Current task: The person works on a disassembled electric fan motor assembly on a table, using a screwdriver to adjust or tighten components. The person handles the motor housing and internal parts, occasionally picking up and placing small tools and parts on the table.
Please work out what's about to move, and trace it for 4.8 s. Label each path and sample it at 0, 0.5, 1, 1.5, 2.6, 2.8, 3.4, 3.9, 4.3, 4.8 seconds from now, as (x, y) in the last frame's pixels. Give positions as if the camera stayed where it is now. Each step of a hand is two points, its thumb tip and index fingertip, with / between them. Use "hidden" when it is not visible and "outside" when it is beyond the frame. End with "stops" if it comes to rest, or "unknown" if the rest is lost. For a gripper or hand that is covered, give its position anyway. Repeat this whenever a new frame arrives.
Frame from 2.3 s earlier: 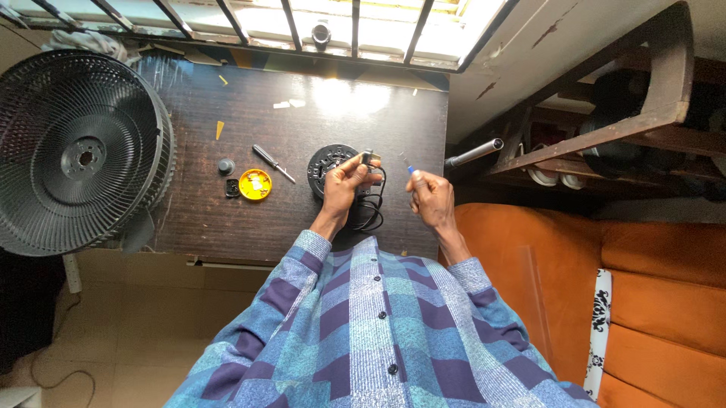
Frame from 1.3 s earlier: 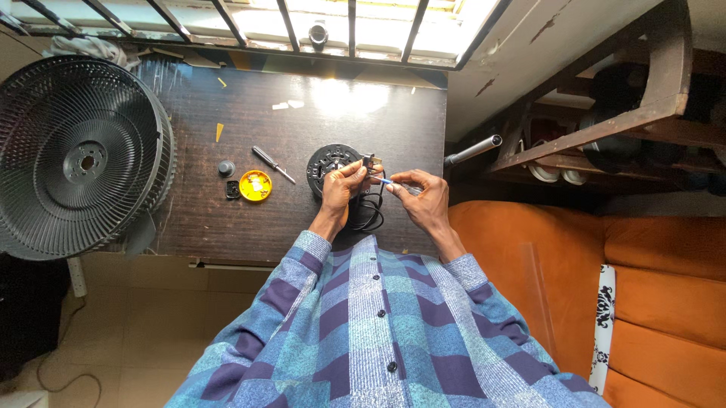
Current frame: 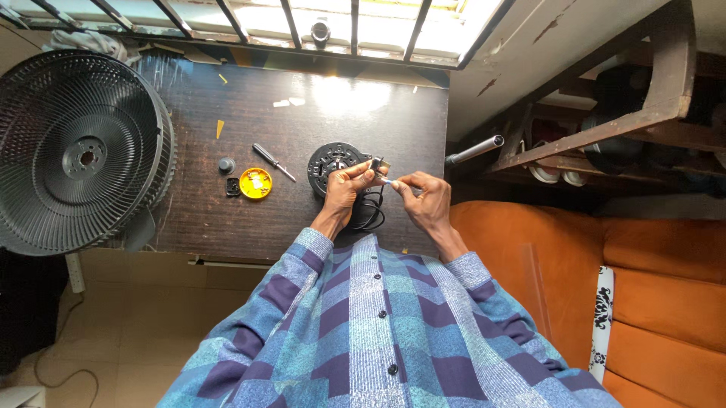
small blue-handled screwdriver: (394, 184) (393, 188) (389, 189) (391, 194) (409, 172) (401, 173) (378, 189) stops
black power plug with cord: (375, 165) (376, 167) (378, 168) (378, 170) (385, 180) (380, 177) (352, 170) stops
left hand: (373, 173)/(380, 165) (374, 175)/(379, 165) (374, 178)/(377, 164) (374, 179)/(378, 167) (398, 195)/(392, 167) (385, 182)/(382, 172) (344, 152)/(357, 167) (347, 154)/(358, 170) (342, 150)/(359, 170) (348, 155)/(359, 174)
right hand: (396, 183)/(397, 182) (393, 191)/(394, 191) (392, 196)/(389, 187) (393, 192)/(384, 196) (390, 173)/(388, 176) (385, 172)/(385, 177) (378, 194)/(379, 187) (376, 193)/(378, 186) (376, 191)/(374, 185) (376, 193)/(374, 198)

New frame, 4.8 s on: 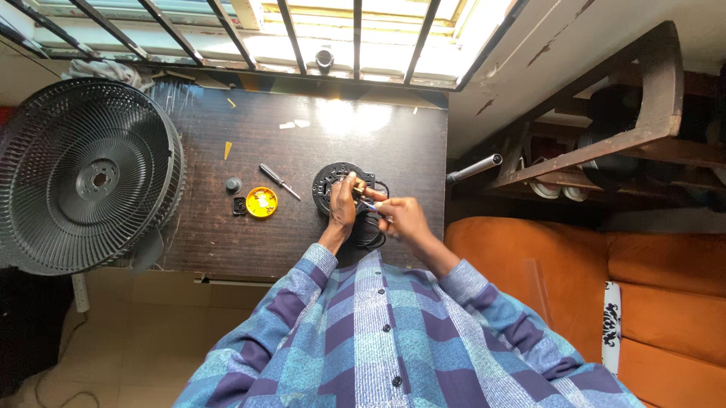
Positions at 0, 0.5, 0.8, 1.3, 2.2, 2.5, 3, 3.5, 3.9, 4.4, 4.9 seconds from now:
left hand: (349, 174)/(361, 192) (356, 172)/(367, 191) (354, 175)/(366, 194) (358, 173)/(367, 194) (363, 177)/(373, 197) (365, 177)/(372, 198) (362, 176)/(372, 195) stops
right hand: (377, 210)/(376, 215) (382, 215)/(374, 206) (381, 207)/(372, 198) (380, 216)/(381, 213) (382, 218)/(382, 216) (381, 210)/(378, 201) (378, 216)/(379, 214) (377, 214)/(376, 211) (382, 213)/(382, 208) (375, 217)/(376, 215) (382, 216)/(380, 208)

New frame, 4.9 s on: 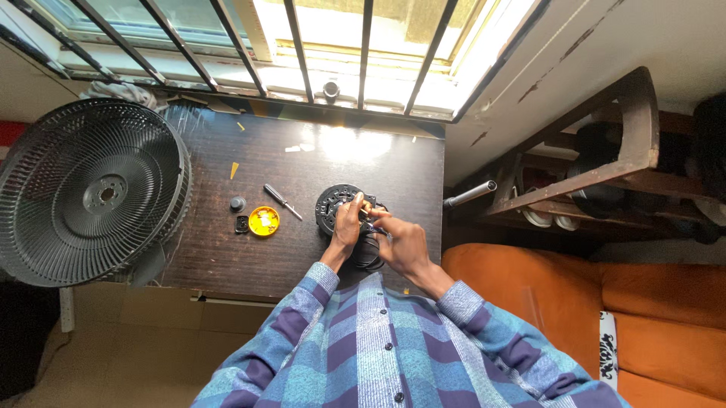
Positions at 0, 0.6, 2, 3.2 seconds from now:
small blue-handled screwdriver: (373, 227) (375, 229) (417, 225) (419, 231)
black power plug with cord: (364, 210) (367, 210) (398, 216) (400, 217)
left hand: (358, 194)/(369, 213) (360, 194)/(370, 212) (388, 222)/(391, 212) (387, 222)/(392, 217)
right hand: (379, 234)/(378, 227) (378, 234)/(377, 232) (408, 213)/(405, 223) (411, 213)/(404, 221)

